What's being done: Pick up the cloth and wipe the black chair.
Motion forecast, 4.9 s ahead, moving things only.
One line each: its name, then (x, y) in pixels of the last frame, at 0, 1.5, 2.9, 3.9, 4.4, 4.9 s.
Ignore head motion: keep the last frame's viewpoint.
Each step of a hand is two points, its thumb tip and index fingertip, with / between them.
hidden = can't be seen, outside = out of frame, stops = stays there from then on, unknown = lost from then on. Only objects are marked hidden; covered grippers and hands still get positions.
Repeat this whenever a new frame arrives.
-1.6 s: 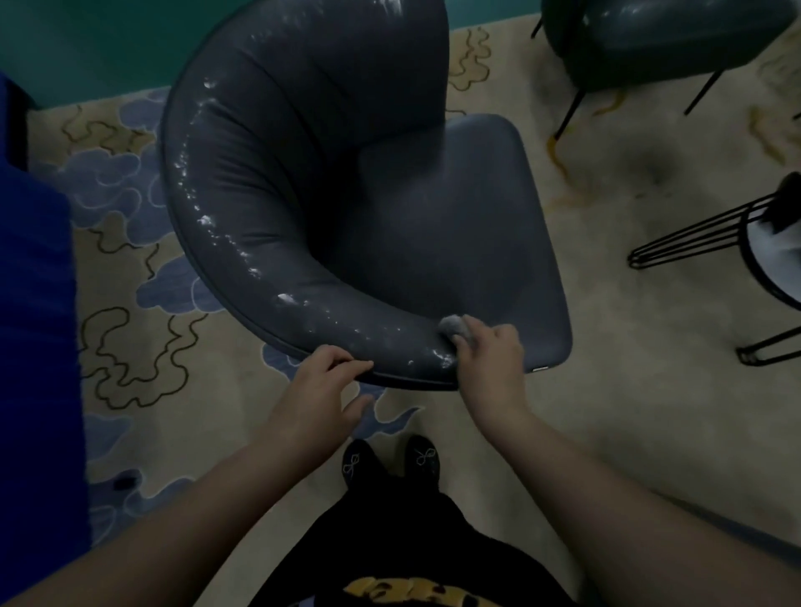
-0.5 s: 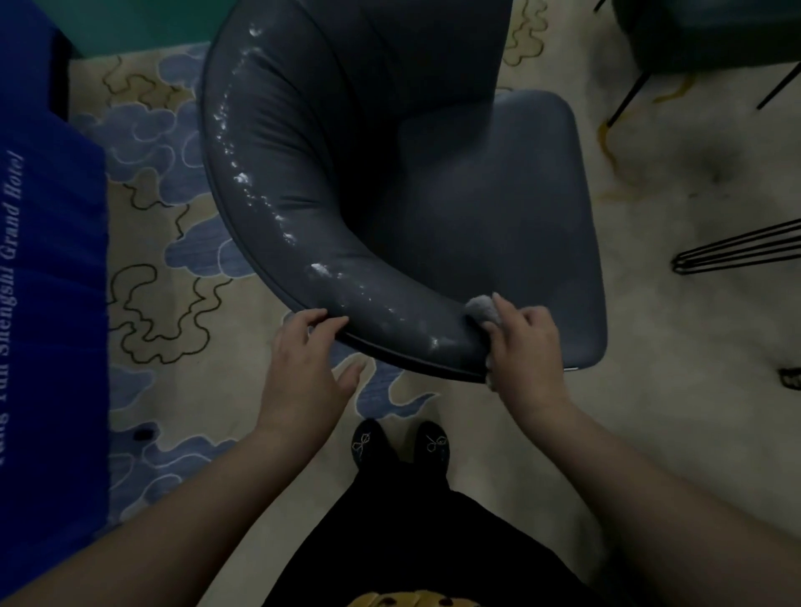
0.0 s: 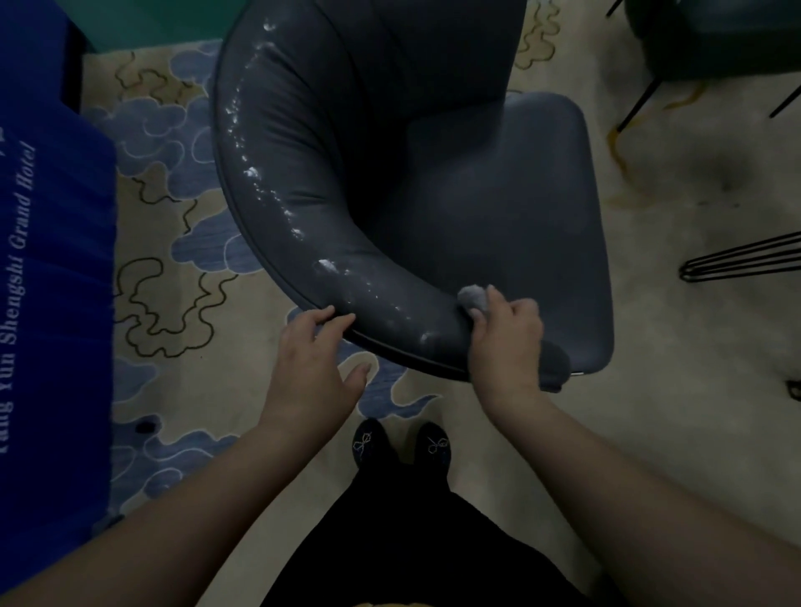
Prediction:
small grey cloth: (473, 299) (314, 261) (271, 203) (237, 136) (233, 114) (237, 120)
left hand: (365, 362)/(348, 310) (350, 319)/(300, 263) (284, 247)/(219, 178) (269, 217)/(212, 143) (252, 180)/(213, 116) (246, 156)/(209, 97)
right hand: (480, 307)/(493, 282) (331, 260)/(304, 235) (254, 206)/(264, 191) (224, 148)/(236, 132) (221, 123)/(237, 109) (229, 128)/(238, 111)

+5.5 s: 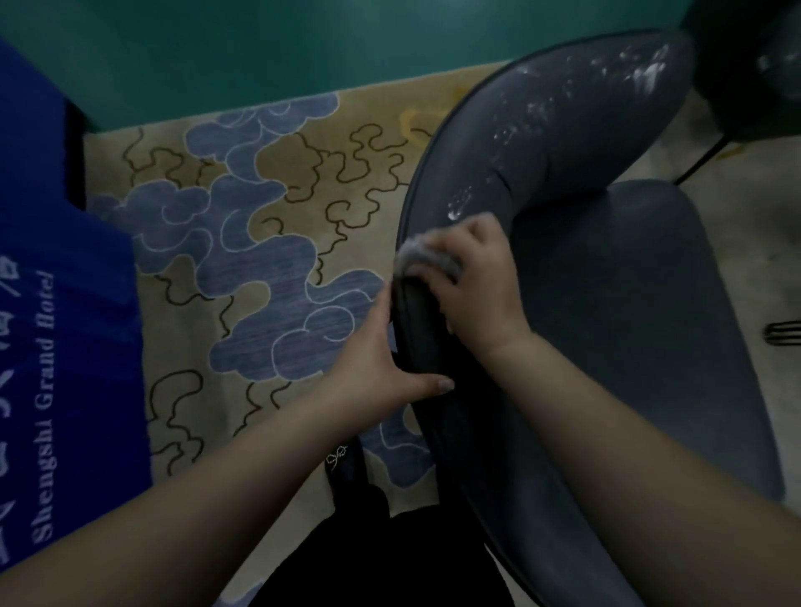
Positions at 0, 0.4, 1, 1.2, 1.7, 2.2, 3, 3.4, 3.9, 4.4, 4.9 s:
small grey cloth: (423, 255) (434, 255) (465, 254) (469, 255) (463, 208) (475, 162) (515, 110) (537, 80) (531, 82) (516, 79) (522, 74)
left hand: (461, 387)/(409, 269) (450, 366)/(423, 264) (444, 309)/(426, 235) (445, 306)/(428, 234) (458, 262)/(430, 201) (459, 250)/(437, 172) (451, 188)/(456, 104) (468, 147)/(477, 73) (495, 134)/(500, 62) (494, 135)/(504, 58) (496, 130)/(505, 56)
right hand: (414, 262)/(427, 245) (426, 262)/(439, 248) (458, 268)/(474, 254) (462, 259)/(475, 253) (456, 212)/(470, 204) (466, 168)/(478, 164) (506, 110)/(512, 109) (529, 79)/(537, 77) (522, 87)/(534, 73) (510, 79)/(514, 68) (520, 77)/(525, 61)

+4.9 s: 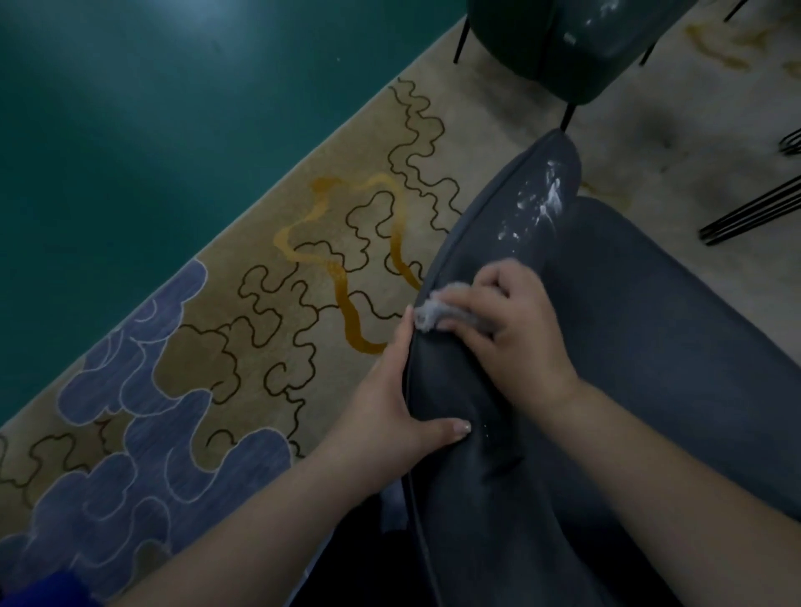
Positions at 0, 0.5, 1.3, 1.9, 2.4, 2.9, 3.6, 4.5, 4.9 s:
small grey cloth: (443, 312) (467, 274) (496, 399) (539, 446) (539, 243) (520, 187) (535, 174) (499, 255) (501, 276)
left hand: (473, 429)/(410, 303) (464, 426)/(409, 302) (443, 377)/(413, 297) (449, 306)/(431, 247) (481, 238)/(454, 205) (473, 233)/(454, 209) (475, 234)/(455, 199) (469, 236)/(456, 202) (464, 236)/(456, 202)
right hand: (442, 317)/(437, 295) (463, 276)/(462, 251) (486, 406)/(489, 384) (529, 456)/(528, 434) (542, 249)/(549, 220) (509, 182)/(515, 152) (523, 167)/(523, 158) (490, 267)/(497, 230) (487, 288)/(498, 249)

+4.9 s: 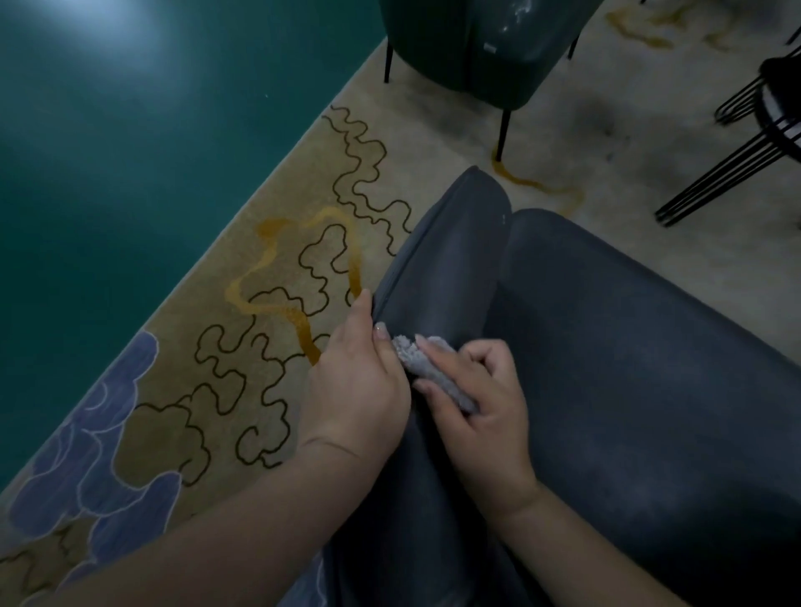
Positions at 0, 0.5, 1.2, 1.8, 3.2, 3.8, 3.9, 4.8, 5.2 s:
small grey cloth: (427, 363) (452, 281) (506, 219) (471, 308) (494, 429) (611, 424) (616, 418) (576, 357) (655, 391)
left hand: (379, 318)/(368, 274) (408, 323)/(377, 264) (436, 332)/(400, 257) (426, 331)/(402, 263) (432, 358)/(433, 295) (553, 388)/(562, 345) (541, 397)/(541, 353) (515, 399)/(519, 357) (519, 397)/(519, 356)
right hand: (414, 379)/(418, 331) (448, 286)/(452, 248) (496, 220)/(494, 206) (466, 314)/(468, 285) (491, 426)/(476, 447) (610, 426)/(604, 413) (616, 420)/(612, 408) (576, 367)/(581, 358) (657, 387)/(666, 402)

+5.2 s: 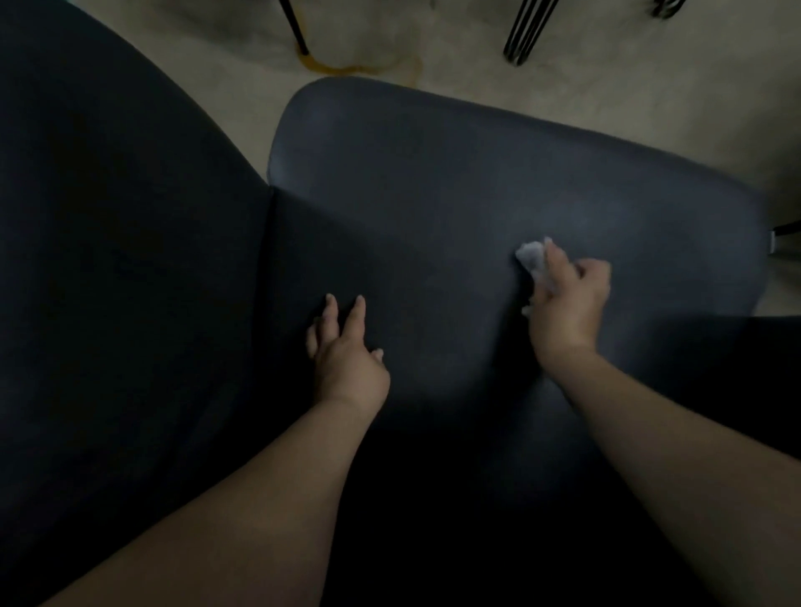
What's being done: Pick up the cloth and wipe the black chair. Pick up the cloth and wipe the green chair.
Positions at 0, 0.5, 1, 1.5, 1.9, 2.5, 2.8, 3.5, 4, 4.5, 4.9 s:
small grey cloth: (533, 260) (495, 352) (546, 601) hidden hidden hidden hidden outside outside outside outside
left hand: (374, 344)/(356, 291) (354, 404)/(353, 327) unknown
right hand: (532, 254)/(549, 268) (509, 363)/(503, 339) outside/(631, 462) unknown

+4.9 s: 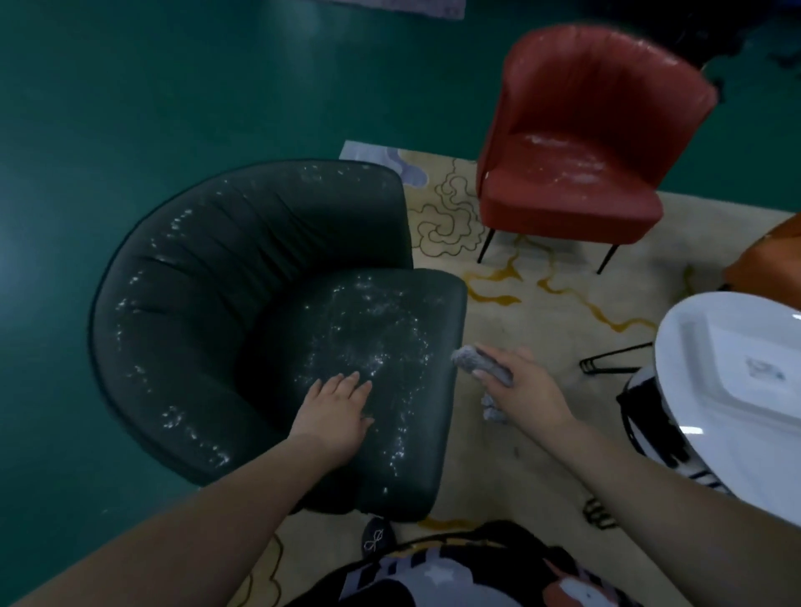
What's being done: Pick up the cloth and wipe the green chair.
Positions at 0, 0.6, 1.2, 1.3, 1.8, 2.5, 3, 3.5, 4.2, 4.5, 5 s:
small grey cloth: (479, 365) (377, 279) (355, 287) (350, 297) (350, 346) (348, 362) (329, 359) (288, 381) (297, 361) (317, 391) (311, 385)
left hand: (373, 410)/(369, 371) (324, 353)/(301, 334) (340, 305)/(317, 307) (342, 306)/(320, 311) (344, 343)/(338, 348) (327, 369)/(332, 364) (322, 396)/(316, 389) (315, 413)/(292, 417) (317, 416)/(291, 417) (320, 418)/(295, 419) (327, 430)/(301, 433)
right hand: (475, 372)/(476, 345) (377, 285)/(373, 257) (359, 300)/(344, 282) (355, 311)/(338, 290) (355, 345)/(339, 341) (347, 361)/(342, 357) (322, 359)/(313, 359) (297, 385)/(275, 374) (310, 357)/(287, 355) (332, 382)/(309, 387) (323, 378)/(301, 381)

